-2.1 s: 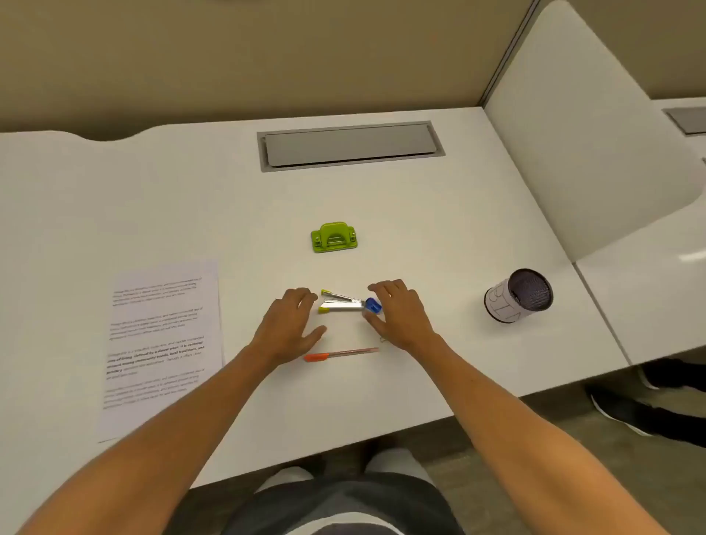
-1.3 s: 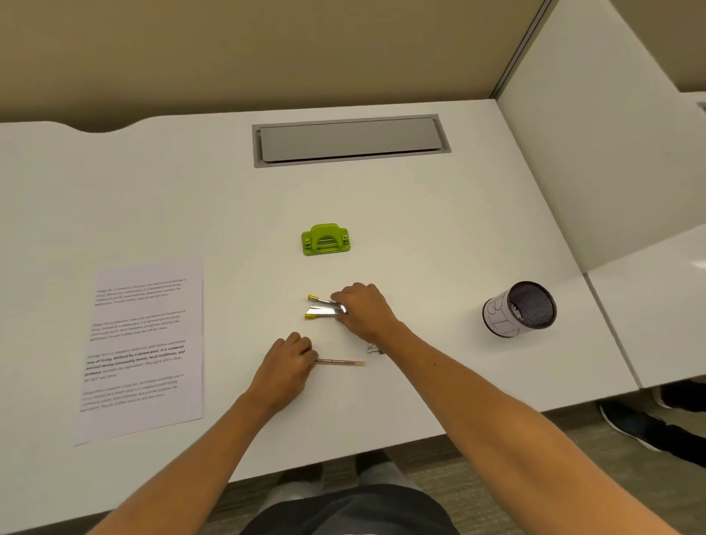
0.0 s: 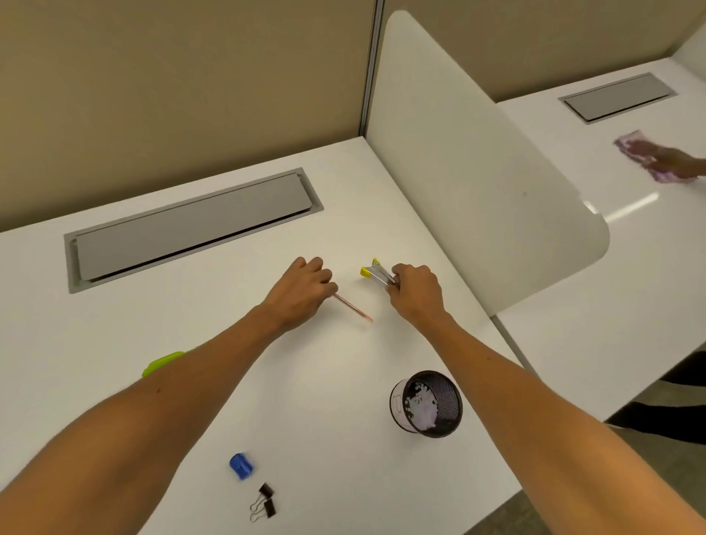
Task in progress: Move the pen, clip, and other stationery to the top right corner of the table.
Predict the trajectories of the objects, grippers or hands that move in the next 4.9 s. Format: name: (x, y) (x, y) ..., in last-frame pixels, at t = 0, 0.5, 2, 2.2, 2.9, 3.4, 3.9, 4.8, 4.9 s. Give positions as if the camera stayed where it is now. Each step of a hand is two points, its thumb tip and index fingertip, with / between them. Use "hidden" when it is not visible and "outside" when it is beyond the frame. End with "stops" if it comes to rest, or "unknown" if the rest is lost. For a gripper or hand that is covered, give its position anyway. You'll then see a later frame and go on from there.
orange-capped pen: (345, 302) (369, 297) stops
blue pencil sharpener: (240, 466) (240, 466) (244, 469) (242, 470) (273, 398) (363, 311) (365, 296) (359, 288) (359, 288)
pair of black binder clips: (264, 501) (264, 501) (264, 501) (268, 500) (289, 451) hidden hidden (381, 278) (381, 278)
left hand: (319, 293)/(322, 297) (349, 277)/(350, 285) (238, 475)/(256, 455) (244, 473)/(253, 459) (268, 402)/(274, 387) (357, 310)/(362, 302) (359, 293)/(364, 289) (341, 298)/(342, 272) (340, 304)/(338, 279)
right hand: (395, 285)/(400, 288) (403, 284)/(409, 289) (265, 534)/(262, 477) (269, 524)/(261, 492) (285, 462)/(290, 453) (400, 307)/(407, 309) (384, 285)/(387, 286) (404, 261)/(399, 262) (406, 255)/(402, 264)

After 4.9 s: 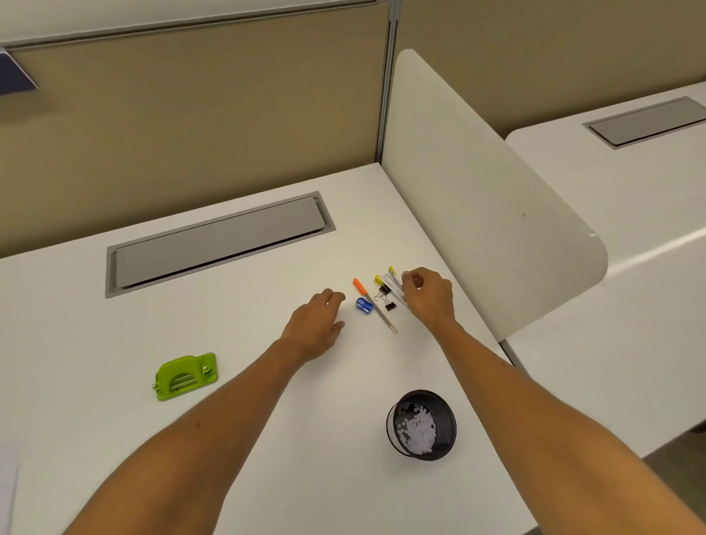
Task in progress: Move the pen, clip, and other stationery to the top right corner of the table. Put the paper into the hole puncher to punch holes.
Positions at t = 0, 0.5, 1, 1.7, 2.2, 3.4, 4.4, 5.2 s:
printed white paper sheets: (7, 491) (7, 491) (7, 491) (7, 491) outside outside outside (98, 491)
left hand: (341, 319)/(342, 295) (294, 386)/(287, 361) (139, 514)/(138, 484) outside outside outside outside outside
right hand: (409, 274)/(405, 283) (331, 302)/(338, 296) (203, 424)/(218, 389) outside/(37, 519) outside outside outside/(18, 533) (87, 519)/(89, 515)

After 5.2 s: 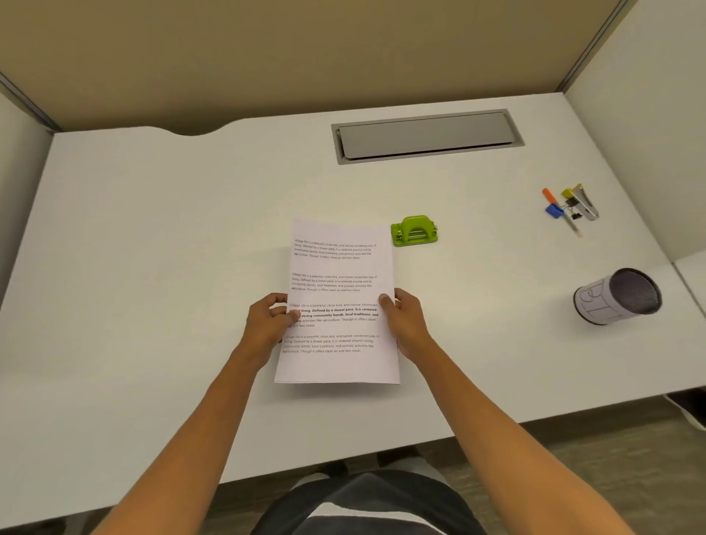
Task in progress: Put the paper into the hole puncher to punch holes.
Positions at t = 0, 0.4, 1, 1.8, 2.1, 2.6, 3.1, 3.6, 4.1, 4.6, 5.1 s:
printed white paper sheets: (340, 301) (381, 293) (414, 290) (433, 289) (430, 283) (426, 279) (427, 278) (424, 279) (427, 272) stops
left hand: (298, 314)/(294, 304) (338, 302)/(344, 292) (374, 271)/(382, 269) (428, 209)/(413, 200) (429, 215)/(414, 203) (425, 218)/(407, 200) (426, 217)/(401, 196) (424, 218)/(397, 194) (423, 218)/(393, 195) (421, 218)/(392, 197) (415, 218)/(360, 195)
right hand: (383, 299)/(376, 300) (425, 289)/(417, 295) (448, 314)/(441, 306) (443, 324)/(437, 323) (438, 318)/(433, 316) (433, 313)/(429, 317) (432, 312)/(429, 322) (430, 311)/(422, 326) (426, 305)/(420, 310) stops

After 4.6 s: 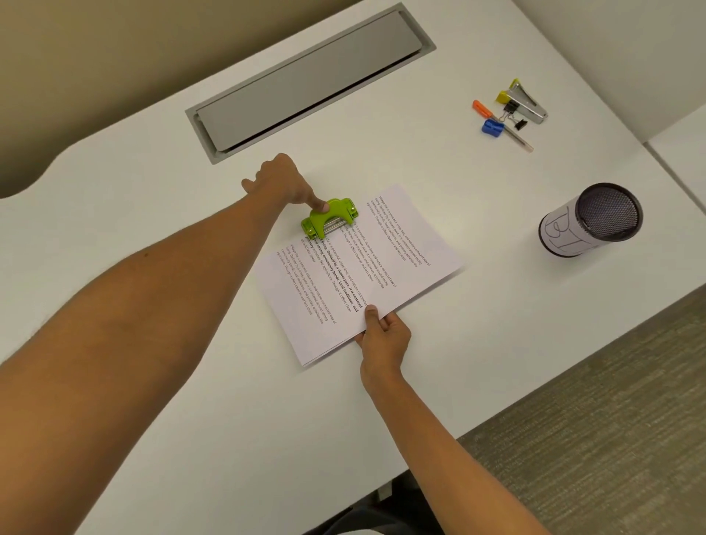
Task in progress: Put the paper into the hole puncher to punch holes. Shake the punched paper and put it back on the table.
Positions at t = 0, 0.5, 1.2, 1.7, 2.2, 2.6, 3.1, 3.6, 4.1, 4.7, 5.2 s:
printed white paper sheets: (354, 272) (356, 272) (357, 270) (355, 271) (359, 271) (364, 279) (369, 297) (354, 326) (306, 377) (239, 420) (208, 423)
left hand: (332, 203)/(291, 185) (326, 204)/(253, 195) (325, 208)/(236, 190) (323, 205)/(233, 184) (326, 205)/(237, 186) (327, 204)/(238, 185) (303, 200)/(231, 196) (280, 325)/(282, 326) (250, 398)/(257, 396) (181, 441)/(187, 438) (139, 430)/(135, 435)
right hand: (368, 308)/(363, 320) (370, 307)/(366, 324) (372, 308)/(366, 326) (370, 309)/(365, 327) (370, 312)/(371, 327) (377, 319)/(372, 335) (389, 333)/(382, 343) (389, 351)/(382, 347) (355, 371)/(350, 377) (286, 400)/(277, 403) (260, 407)/(254, 404)

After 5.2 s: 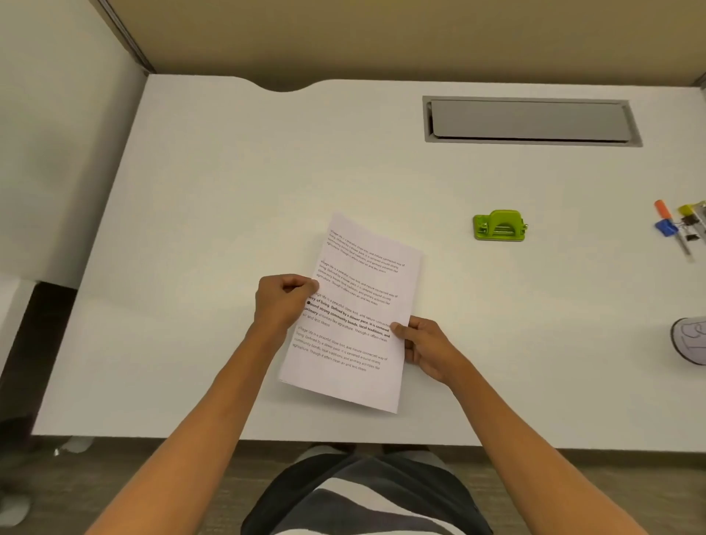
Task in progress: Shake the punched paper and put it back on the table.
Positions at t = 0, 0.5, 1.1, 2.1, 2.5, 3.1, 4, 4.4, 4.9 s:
printed white paper sheets: (354, 312) (357, 297) (405, 282) (364, 286) (360, 279) (353, 281) (342, 269) (346, 281) (346, 281)
left hand: (315, 286)/(315, 287) (329, 272)/(332, 275) (389, 287)/(389, 295) (311, 343)/(302, 320) (312, 326)/(303, 311) (298, 318)/(285, 307) (275, 304)/(261, 296) (280, 311)/(264, 299) (297, 324)/(278, 309)
right hand: (390, 326)/(382, 322) (387, 313)/(379, 315) (423, 254)/(428, 222) (434, 260)/(428, 245) (428, 259)/(423, 244) (428, 246)/(422, 235) (420, 231)/(414, 219) (421, 243)/(413, 232) (418, 256)/(411, 243)

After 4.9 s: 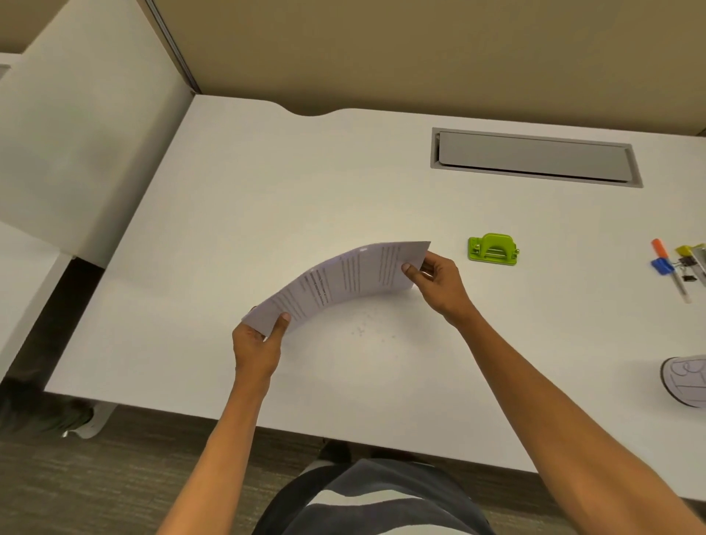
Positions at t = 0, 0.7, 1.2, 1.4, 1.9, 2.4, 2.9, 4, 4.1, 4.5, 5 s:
printed white paper sheets: (336, 280) (300, 254) (277, 291) (282, 286) (309, 293) (307, 285) (298, 263) (272, 255) (272, 250) (278, 241) (279, 240)
left hand: (287, 314)/(272, 299) (251, 300)/(237, 286) (261, 314)/(243, 299) (263, 302)/(246, 285) (223, 329)/(249, 316) (265, 277)/(262, 266) (248, 254)/(248, 245) (229, 257)/(238, 244) (231, 249)/(239, 238) (237, 240)/(235, 225) (241, 239)/(240, 226)
right hand: (405, 265)/(400, 253) (396, 240)/(397, 233) (366, 271)/(369, 266) (347, 292)/(346, 305) (356, 284)/(349, 274) (360, 271)/(353, 277) (349, 262)/(346, 256) (321, 253)/(322, 247) (323, 250)/(324, 243) (320, 244)/(325, 238) (317, 242)/(317, 238)

